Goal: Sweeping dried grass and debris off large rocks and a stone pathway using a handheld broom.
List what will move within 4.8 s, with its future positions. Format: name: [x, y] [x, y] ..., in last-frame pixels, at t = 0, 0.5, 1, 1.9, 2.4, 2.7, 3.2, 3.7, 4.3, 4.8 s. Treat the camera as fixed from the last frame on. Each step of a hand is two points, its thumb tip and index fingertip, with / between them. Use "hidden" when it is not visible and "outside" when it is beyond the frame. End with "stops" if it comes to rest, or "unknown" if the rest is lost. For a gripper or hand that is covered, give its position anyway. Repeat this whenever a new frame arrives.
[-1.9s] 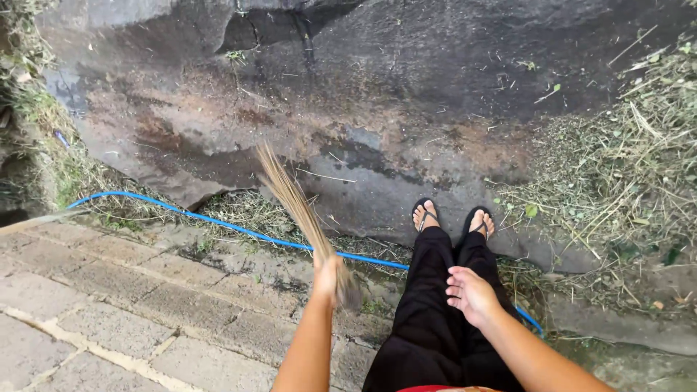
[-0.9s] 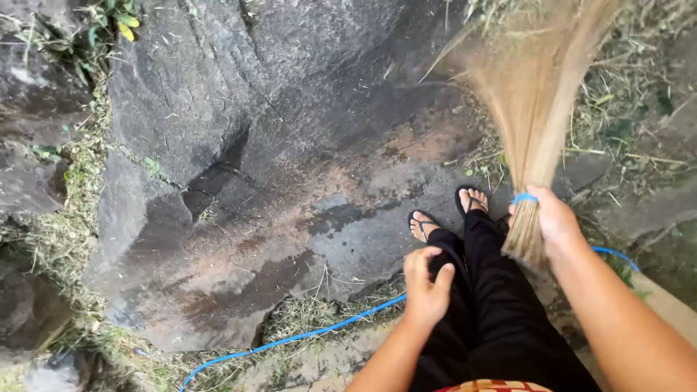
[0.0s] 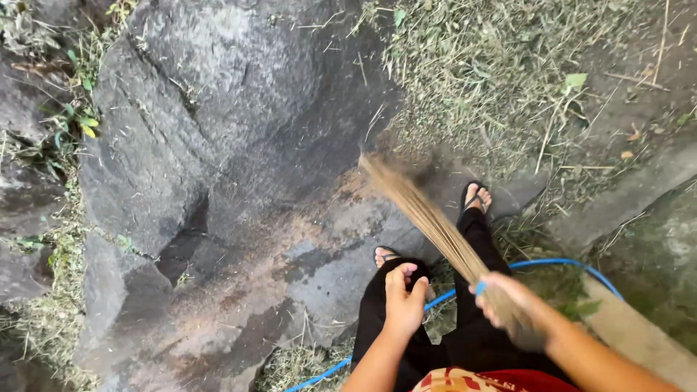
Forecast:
stick broom with blue band: [446, 245] [609, 78] [535, 56] [602, 160] [654, 108] [634, 153] [645, 105] outside outside outside
left hand: [424, 279]/[414, 266] [506, 225]/[493, 213] [511, 212]/[496, 201] [548, 204]/[533, 193] [560, 194]/[547, 181] [565, 161]/[557, 148] [544, 120]/[537, 110] [540, 110]/[536, 102] [582, 54]/[580, 51] outside
right hand: [488, 269]/[476, 282] [590, 128]/[578, 132] [554, 79]/[541, 94] [649, 222]/[626, 232] [656, 170]/[636, 178] [629, 126]/[595, 125] [637, 181]/[606, 174] [668, 37]/[631, 36] outside outside

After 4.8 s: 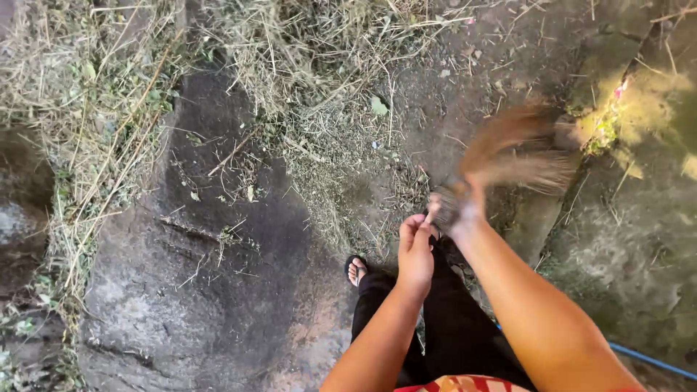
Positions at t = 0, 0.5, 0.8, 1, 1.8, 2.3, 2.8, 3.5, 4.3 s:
stick broom with blue band: [490, 158] [544, 112] [388, 35] [378, 23] outside outside [406, 80] outside outside
left hand: [421, 225]/[422, 219] [391, 166]/[397, 161] [371, 126]/[379, 124] [353, 105]/[362, 102] [348, 71]/[357, 69] [377, 22]/[377, 18] [441, 58]/[439, 71] [391, 80]/[389, 81] [388, 69]/[387, 67]
right hand: [466, 178]/[443, 188] [528, 167]/[494, 181] [405, 68]/[385, 94] [439, 65]/[415, 93] outside/[415, 35] outside/[400, 26] [435, 75]/[443, 86] outside/[391, 16] outside

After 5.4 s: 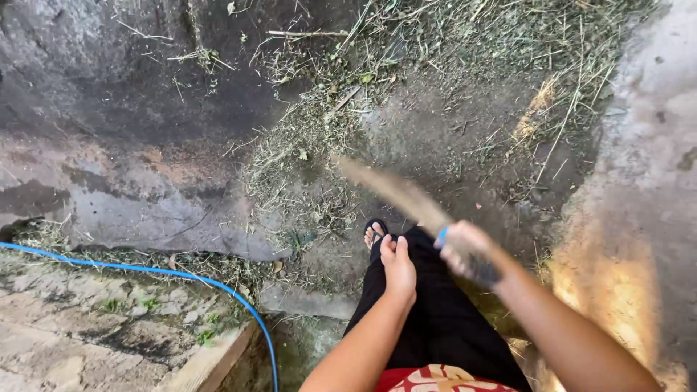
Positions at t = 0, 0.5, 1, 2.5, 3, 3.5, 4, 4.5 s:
stick broom with blue band: [419, 210] [419, 157] [360, 162] [283, 99] [261, 162] [563, 38] [524, 50] outside
left hand: [399, 238]/[392, 235] [447, 244]/[450, 229] [395, 204]/[391, 196] [318, 165]/[296, 147] [327, 191]/[314, 193] [509, 146]/[497, 105] [559, 89]/[532, 88] [539, 100]/[506, 46]
right hand: [452, 230]/[443, 242] [458, 234]/[450, 251] [442, 212]/[437, 224] [408, 153]/[398, 164] [436, 154]/[425, 166] [534, 105]/[512, 116] [552, 108]/[521, 126] [503, 64]/[485, 76]

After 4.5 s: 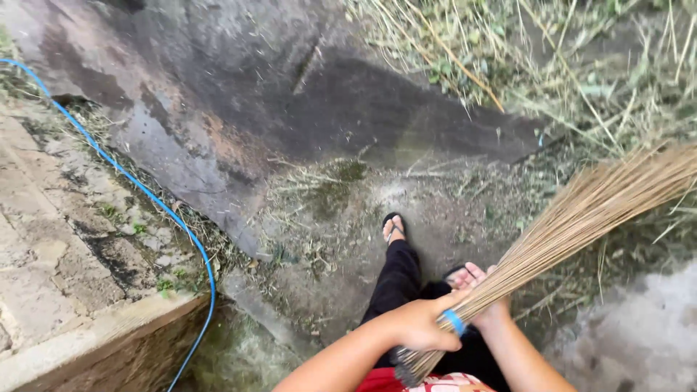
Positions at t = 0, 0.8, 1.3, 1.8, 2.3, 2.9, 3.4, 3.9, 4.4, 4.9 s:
stick broom with blue band: [539, 248] [457, 86] outside [486, 3] [404, 24] outside outside [564, 101] [603, 45] outside
left hand: [455, 349]/[466, 290] [424, 147]/[424, 119] [308, 61]/[297, 29] [413, 74]/[433, 36] [377, 80]/[366, 52] [427, 91]/[424, 81] [459, 119]/[457, 108] [473, 107]/[458, 89] [496, 118]/[485, 100] [481, 128]/[466, 108]
right hand: [484, 266]/[469, 263] [434, 173]/[422, 176] [414, 84]/[399, 88] [425, 72]/[402, 69] [417, 72]/[400, 83] [478, 27]/[455, 39] outside [588, 152]/[558, 150] [612, 113]/[569, 104] outside

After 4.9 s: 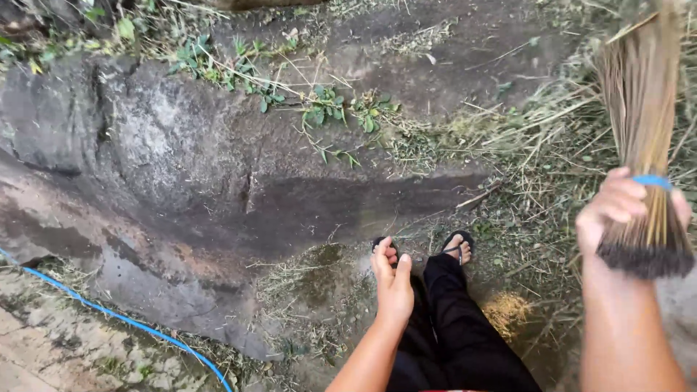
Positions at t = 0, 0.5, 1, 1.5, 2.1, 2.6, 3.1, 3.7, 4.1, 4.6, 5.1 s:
stick broom with blue band: [645, 136] [406, 156] [545, 105] [334, 260] [422, 295] [501, 319] outside [550, 386] [569, 363] [593, 232] [567, 322]
left hand: [408, 259]/[389, 240] [402, 249]/[395, 229] [388, 268]/[376, 252] [328, 294]/[329, 276] [336, 340]/[337, 319] [381, 348]/[383, 326] outside [459, 383]/[459, 368] outside/[532, 382] [591, 259]/[591, 223] [524, 382]/[521, 324]
right hand: [656, 192]/[615, 184] [441, 212]/[403, 215] [566, 139]/[535, 144] [412, 318]/[383, 327] [430, 366]/[409, 358] [518, 347]/[514, 349] outside outside/[530, 388] outside [578, 275]/[552, 278] [504, 384]/[474, 380]

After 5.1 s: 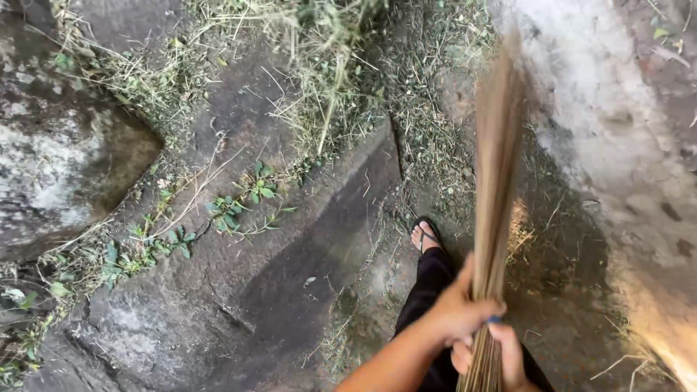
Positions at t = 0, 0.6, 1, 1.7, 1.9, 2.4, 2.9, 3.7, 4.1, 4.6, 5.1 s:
stick broom with blue band: [493, 218] [452, 195] [411, 149] [430, 61] [416, 97] outside outside outside outside outside [350, 102]
left hand: [496, 301]/[469, 249] [463, 256]/[430, 205] [439, 198]/[419, 170] [447, 91]/[417, 59] [479, 159]/[414, 131] [500, 136]/[448, 130] [433, 137]/[406, 139] [426, 130]/[401, 130] [428, 124]/[408, 124] [432, 132]/[405, 134] [412, 147]/[409, 138]
right hand: [491, 313]/[466, 332] [467, 279]/[447, 298] [442, 212]/[432, 231] [452, 117]/[432, 139] [497, 205]/[471, 218] outside/[446, 3] outside outside outside outside/[508, 18] [425, 83]/[419, 111]

